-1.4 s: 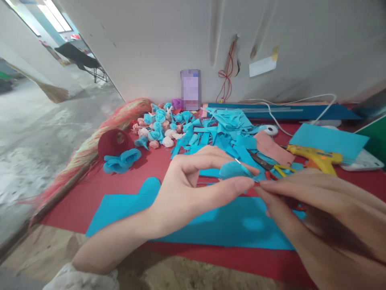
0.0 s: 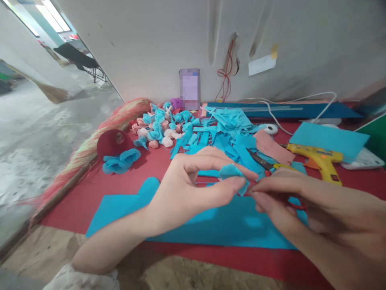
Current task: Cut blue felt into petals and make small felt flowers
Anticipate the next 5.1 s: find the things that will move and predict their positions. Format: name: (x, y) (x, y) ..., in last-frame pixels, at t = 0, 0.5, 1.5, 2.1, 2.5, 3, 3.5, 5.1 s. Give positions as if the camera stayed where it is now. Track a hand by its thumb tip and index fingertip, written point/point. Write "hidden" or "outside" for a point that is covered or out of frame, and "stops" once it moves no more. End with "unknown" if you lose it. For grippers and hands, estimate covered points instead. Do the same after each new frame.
small blue felt petal on a thin wire: (234, 176) (235, 177) (235, 173) (235, 170) (236, 170) (237, 169) (236, 170) (243, 175)
left hand: (247, 183)/(263, 187) (245, 184)/(264, 189) (250, 187)/(253, 194) (248, 183)/(237, 196) (247, 183)/(238, 193) (244, 181)/(244, 190) (241, 181)/(244, 190) (239, 180)/(246, 188)

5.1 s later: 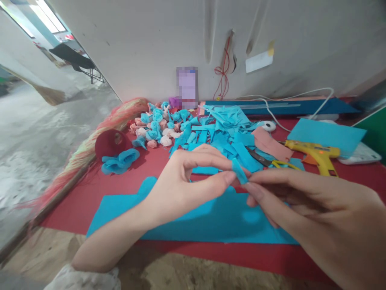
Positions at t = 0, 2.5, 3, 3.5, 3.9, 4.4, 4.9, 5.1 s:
small blue felt petal on a thin wire: (239, 172) (272, 151) (262, 149) (254, 147) (248, 146) (236, 159) (235, 166) (235, 167)
left hand: (236, 177)/(242, 185) (240, 170)/(260, 180) (245, 182)/(252, 188) (239, 168)/(231, 173) (220, 150)/(215, 157) (227, 160)/(236, 163) (235, 167)/(233, 171) (236, 168)/(232, 171)
right hand: (253, 187)/(248, 198) (269, 166)/(262, 175) unknown

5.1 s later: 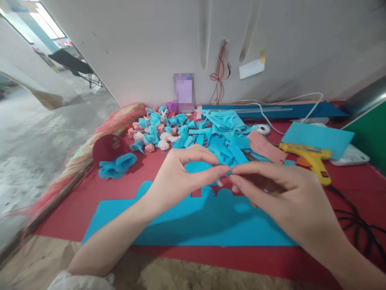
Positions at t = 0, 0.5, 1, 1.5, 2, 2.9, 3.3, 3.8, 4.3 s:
small blue felt petal on a thin wire: (227, 170) (227, 170) (225, 170) (226, 171) (227, 171) (225, 175) (224, 176) stops
left hand: (228, 172)/(225, 175) (227, 170)/(224, 174) (227, 172)/(222, 179) (222, 162)/(222, 166) (224, 163)/(230, 177) (225, 172)/(225, 168) (226, 174)/(226, 170) (224, 175)/(229, 171) (222, 176)/(227, 172)
right hand: (233, 178)/(228, 182) (233, 177)/(227, 180) (231, 180)/(229, 186) (230, 178)/(231, 190) (231, 179)/(231, 190) (227, 180)/(227, 189) stops

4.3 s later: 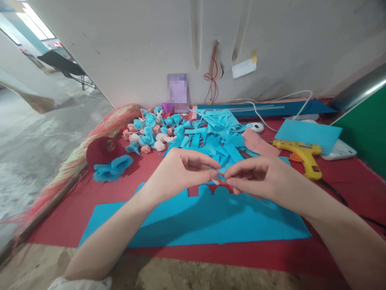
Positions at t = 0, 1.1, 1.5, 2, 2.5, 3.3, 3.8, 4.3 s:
left hand: (216, 175)/(221, 170) (216, 171)/(220, 169) (217, 170)/(221, 169) (214, 160)/(226, 169) (217, 167)/(227, 172) (221, 178)/(225, 173) (220, 173)/(225, 174) (218, 171)/(221, 169)
right hand: (227, 182)/(222, 186) (222, 182)/(219, 185) (223, 184)/(222, 189) (229, 186)/(226, 191) (229, 187)/(227, 194) (229, 189)/(227, 195) (228, 189)/(225, 194) (293, 133)/(286, 133)

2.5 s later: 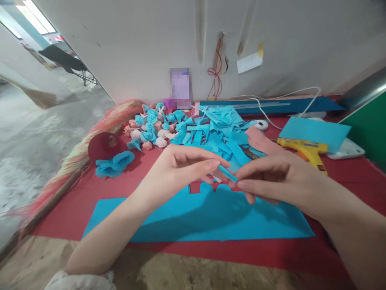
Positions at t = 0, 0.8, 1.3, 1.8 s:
left hand: (221, 163)/(232, 169) (226, 174)/(230, 170) (225, 170)/(230, 170) (222, 168)/(225, 166)
right hand: (234, 184)/(231, 192) (234, 187)/(231, 192) (233, 187)/(229, 191) (302, 130)/(294, 130)

